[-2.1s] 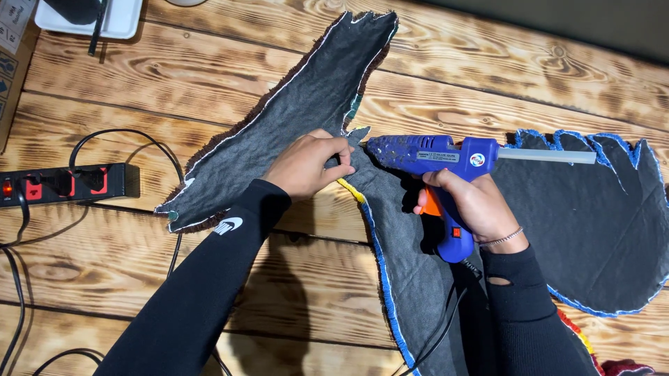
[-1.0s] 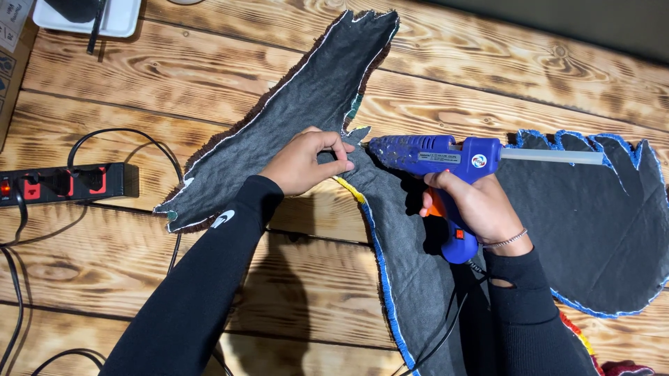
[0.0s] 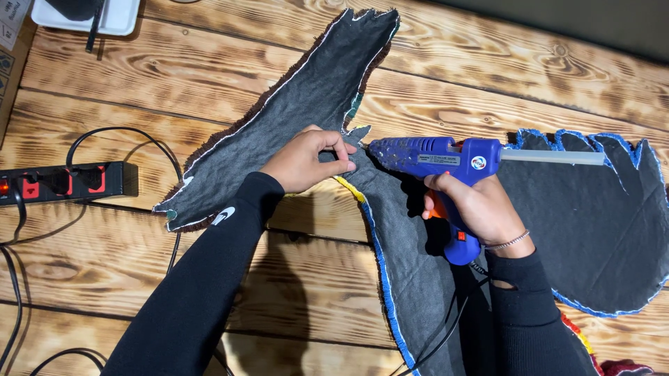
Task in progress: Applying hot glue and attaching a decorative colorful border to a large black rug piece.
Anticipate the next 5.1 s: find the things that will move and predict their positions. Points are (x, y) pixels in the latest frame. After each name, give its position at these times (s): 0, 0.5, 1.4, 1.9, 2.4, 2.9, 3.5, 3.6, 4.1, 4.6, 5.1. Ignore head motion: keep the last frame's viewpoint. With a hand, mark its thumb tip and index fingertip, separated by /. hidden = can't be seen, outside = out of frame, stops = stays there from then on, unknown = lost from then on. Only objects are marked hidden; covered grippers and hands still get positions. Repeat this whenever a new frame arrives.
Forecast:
blue hot glue gun: (448, 162) (450, 161) (450, 159) (452, 161) (452, 161) (457, 164) (456, 164) (458, 162) (458, 167) (456, 166) (464, 169)
right hand: (436, 180)/(428, 185) (439, 179)/(429, 184) (437, 177)/(429, 183) (440, 179)/(432, 184) (440, 181)/(432, 185) (445, 182)/(435, 187) (444, 182)/(434, 185) (444, 181)/(434, 184) (447, 185)/(437, 188) (444, 186)/(436, 189) (451, 189)/(442, 191)

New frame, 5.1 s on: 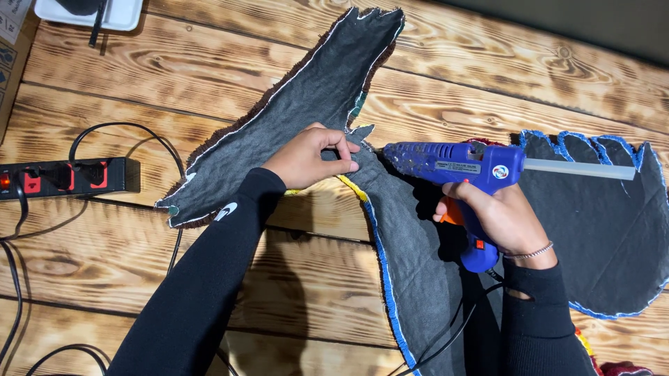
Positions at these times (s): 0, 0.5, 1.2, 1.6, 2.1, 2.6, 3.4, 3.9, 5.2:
left hand: (355, 169)/(343, 165) (355, 168)/(344, 166) (356, 168)/(344, 166) (356, 169)/(344, 165) (356, 169)/(345, 166) (356, 169)/(344, 166) (357, 170)/(345, 166) (362, 182)/(350, 178) (380, 186)/(375, 190)
right hand: (454, 189)/(444, 191) (449, 187)/(440, 191) (452, 186)/(442, 192) (455, 187)/(445, 192) (457, 188)/(450, 193) (457, 187)/(450, 192) (459, 187)/(452, 191) (464, 186)/(457, 192) (466, 181)/(458, 189)

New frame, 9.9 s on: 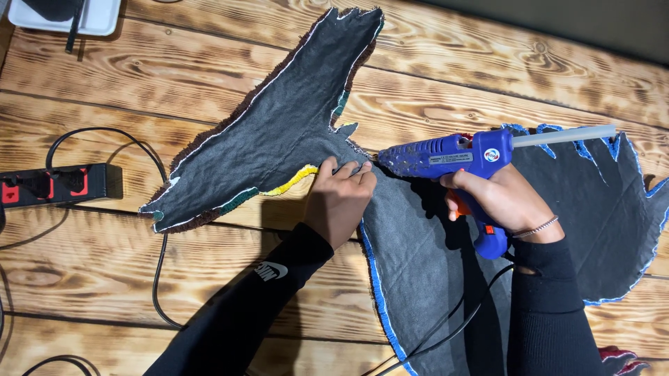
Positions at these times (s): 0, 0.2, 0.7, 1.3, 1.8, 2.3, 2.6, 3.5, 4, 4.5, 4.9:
left hand: (362, 182)/(362, 184) (364, 182)/(363, 184) (364, 184)/(365, 184) (370, 184)/(366, 190) (372, 187)/(367, 190) (373, 184)/(367, 196) (377, 188)/(370, 196) (378, 193)/(373, 197) stops

